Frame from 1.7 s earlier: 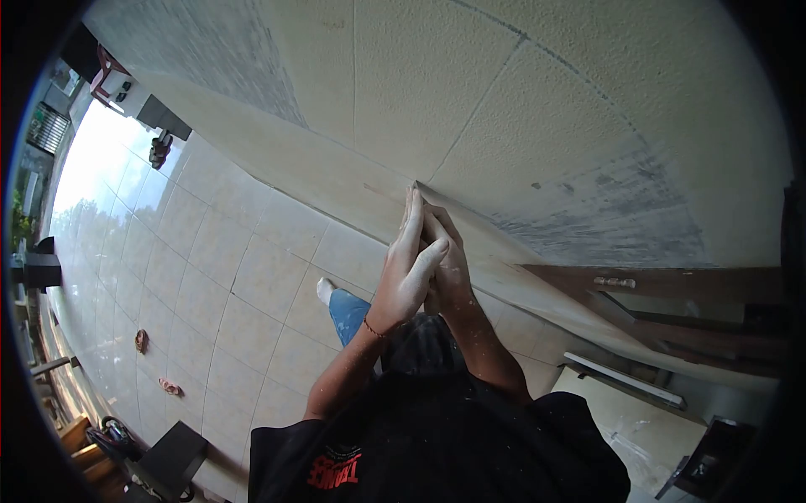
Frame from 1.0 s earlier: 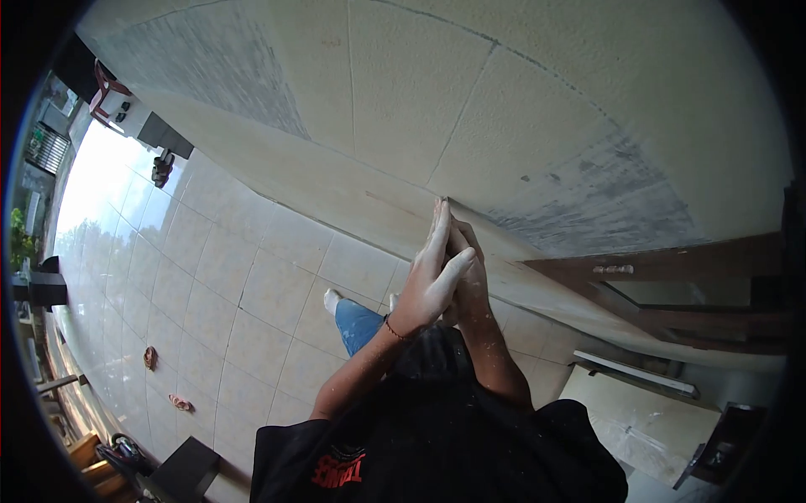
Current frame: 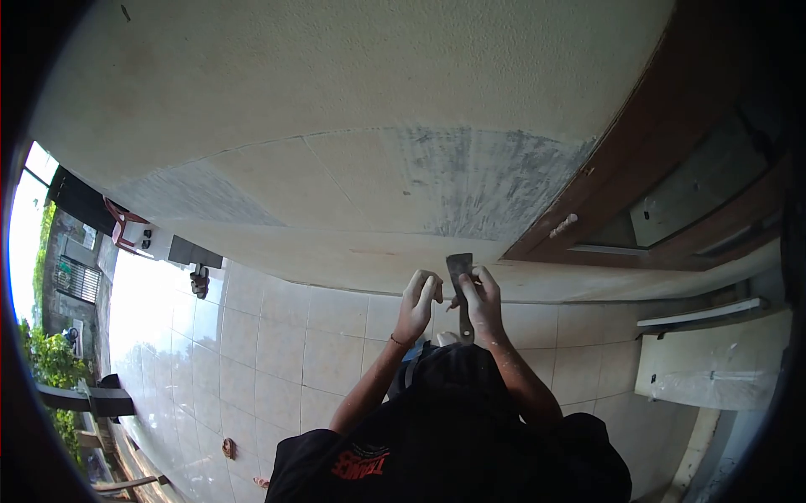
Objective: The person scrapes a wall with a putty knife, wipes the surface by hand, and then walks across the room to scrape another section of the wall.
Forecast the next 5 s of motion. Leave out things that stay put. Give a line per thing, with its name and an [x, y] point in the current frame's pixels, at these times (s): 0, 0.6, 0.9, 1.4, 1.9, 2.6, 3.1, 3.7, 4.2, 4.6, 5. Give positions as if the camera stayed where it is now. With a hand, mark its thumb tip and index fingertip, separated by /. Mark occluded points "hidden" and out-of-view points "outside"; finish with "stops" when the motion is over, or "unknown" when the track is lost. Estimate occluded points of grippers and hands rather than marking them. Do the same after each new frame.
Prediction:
metal putty knife: [462, 292] [432, 261] [432, 260] [433, 265] [432, 254] [434, 257] [434, 262] stops
left hand: [434, 279]/[439, 282] [426, 251]/[424, 263] [427, 249]/[427, 260] [428, 254]/[428, 265] [426, 242]/[426, 256] [429, 245]/[428, 259] [429, 251]/[428, 264] stops
right hand: [463, 276]/[463, 282] [441, 242]/[439, 258] [442, 239]/[441, 257] [443, 245]/[441, 261] [442, 232]/[439, 252] [444, 234]/[444, 256] [444, 238]/[444, 260] [441, 245]/[441, 264] stops

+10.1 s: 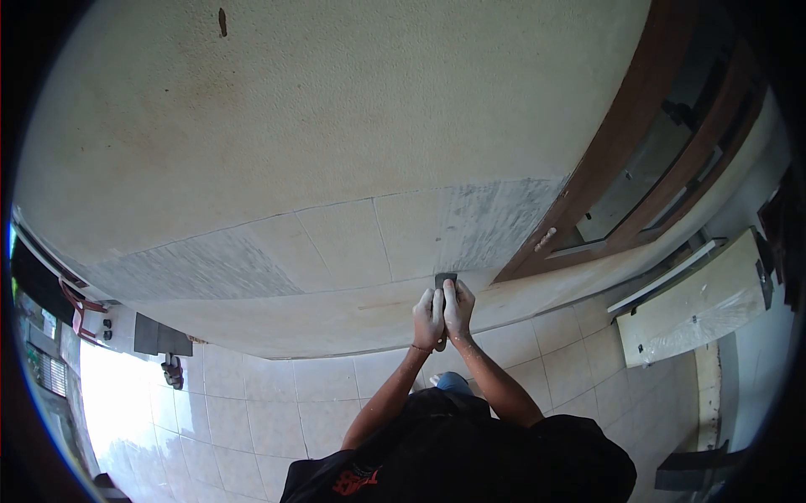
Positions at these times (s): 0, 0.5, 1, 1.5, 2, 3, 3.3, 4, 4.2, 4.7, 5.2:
metal putty knife: [443, 301] [445, 289] [446, 278] [444, 288] [446, 276] [443, 294] [449, 278] [452, 275] [447, 297] [460, 275] [455, 294]
left hand: [440, 293]/[438, 303] [438, 281]/[440, 293] [440, 266]/[439, 282] [438, 274]/[438, 288] [441, 263]/[439, 275] [439, 282]/[440, 291] [443, 265]/[444, 278] [447, 260]/[447, 271] [442, 285]/[442, 295] [453, 261]/[450, 272] [448, 277]/[452, 287]
right hand: [448, 280]/[448, 298] [451, 266]/[447, 284] [453, 256]/[448, 274] [452, 264]/[446, 280] [452, 255]/[447, 273] [448, 271]/[447, 290] [455, 254]/[454, 275] [457, 249]/[454, 270] [453, 274]/[450, 292] [466, 247]/[462, 269] [458, 265]/[456, 287]

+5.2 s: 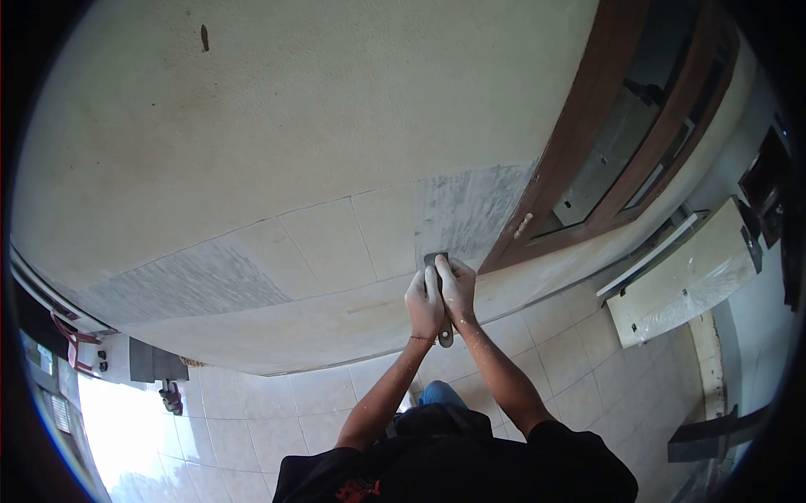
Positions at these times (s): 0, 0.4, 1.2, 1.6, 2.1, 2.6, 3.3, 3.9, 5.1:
metal putty knife: [440, 287] [453, 353] [478, 386] [482, 415] [452, 444] [453, 398] [441, 341] [426, 295] [425, 279]
left hand: [431, 270]/[436, 280] [434, 292]/[419, 285] [351, 402]/[350, 403] [390, 494]/[384, 491] [379, 496]/[374, 494] [375, 418]/[379, 423] [437, 326]/[436, 335] [418, 289]/[422, 299] [418, 273]/[419, 285]
right hand: [440, 258]/[440, 279] [448, 339]/[450, 350] [472, 373]/[474, 382] [481, 407]/[488, 417] [450, 440]/[450, 443] [459, 384]/[464, 391] [446, 314]/[441, 322] [431, 277]/[431, 287] [431, 258]/[430, 273]

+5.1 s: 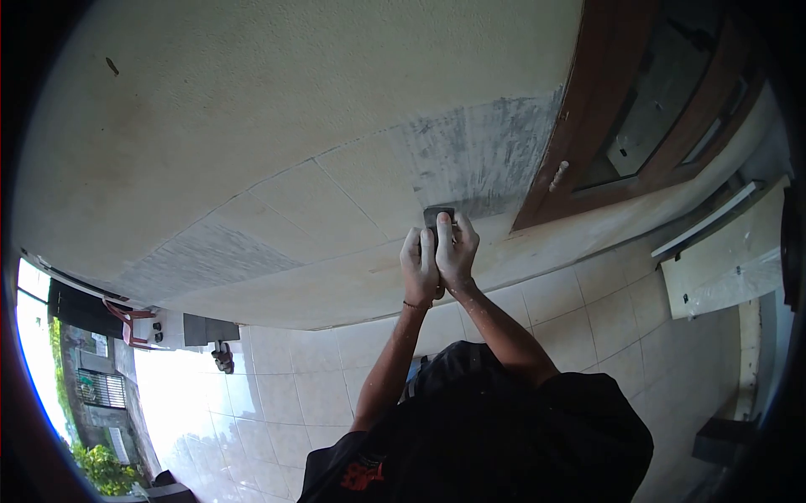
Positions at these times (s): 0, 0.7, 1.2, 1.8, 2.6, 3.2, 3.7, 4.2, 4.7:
metal putty knife: [438, 240] [441, 245] [443, 258] [440, 258] [438, 256] [436, 250] [440, 261] [440, 260] [440, 251]
left hand: [429, 234]/[432, 247] [433, 240]/[437, 253] [432, 246]/[437, 257] [431, 250]/[434, 263] [429, 248]/[433, 260] [428, 242]/[432, 256] [431, 251]/[435, 264] [430, 252]/[433, 262] [432, 244]/[435, 256]
right hand: [443, 216]/[444, 233] [443, 219]/[444, 235] [444, 231]/[445, 247] [440, 231]/[443, 247] [441, 231]/[442, 248] [441, 225]/[437, 237] [443, 236]/[442, 249] [440, 234]/[441, 248] [443, 225]/[443, 241]

